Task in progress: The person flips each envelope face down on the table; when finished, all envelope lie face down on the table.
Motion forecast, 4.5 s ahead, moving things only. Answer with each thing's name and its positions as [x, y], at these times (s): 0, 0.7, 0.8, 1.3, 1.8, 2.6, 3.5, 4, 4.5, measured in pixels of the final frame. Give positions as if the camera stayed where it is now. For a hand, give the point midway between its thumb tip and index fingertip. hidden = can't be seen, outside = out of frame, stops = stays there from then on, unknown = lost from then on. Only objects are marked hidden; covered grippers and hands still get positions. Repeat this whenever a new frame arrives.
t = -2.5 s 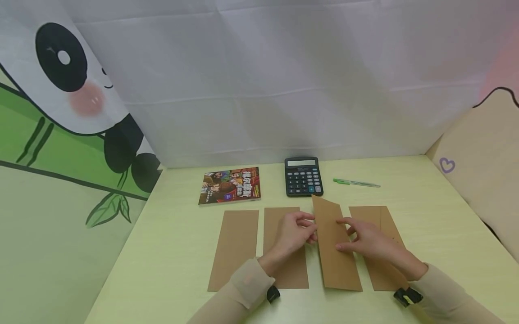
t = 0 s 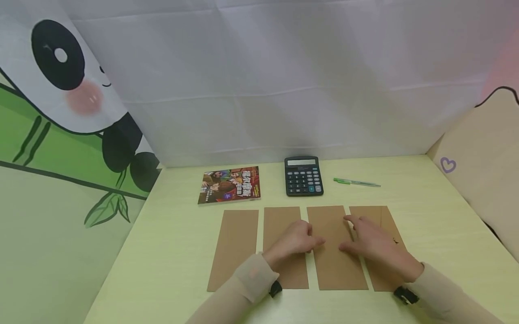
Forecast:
brown paper envelope: [381, 246] [381, 246] [381, 246] [381, 246] [381, 246] [381, 246] [392, 245] [389, 241] [386, 237]
left hand: [310, 241] [330, 235] [332, 235] [348, 249] [353, 252] [349, 247] [355, 248] [369, 238] [371, 225]
right hand: [334, 231] [375, 232] [380, 232] [387, 235] [388, 238] [389, 238] [398, 232] [392, 228] [378, 228]

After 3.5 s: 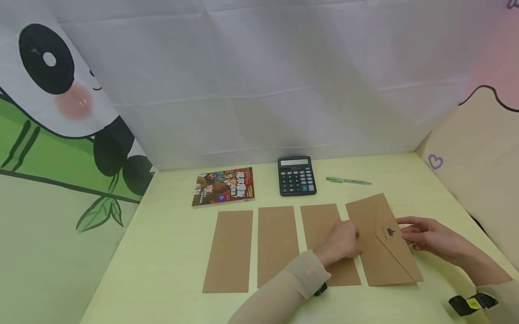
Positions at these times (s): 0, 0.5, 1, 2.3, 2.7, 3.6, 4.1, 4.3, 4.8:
brown paper envelope: [383, 240] [380, 237] [377, 233] [369, 231] [373, 231] [377, 238] stops
left hand: [347, 245] [361, 234] [363, 222] [359, 214] [358, 216] [352, 235] [348, 242] stops
right hand: [389, 228] [382, 225] [369, 225] [362, 221] [364, 222] [370, 230] stops

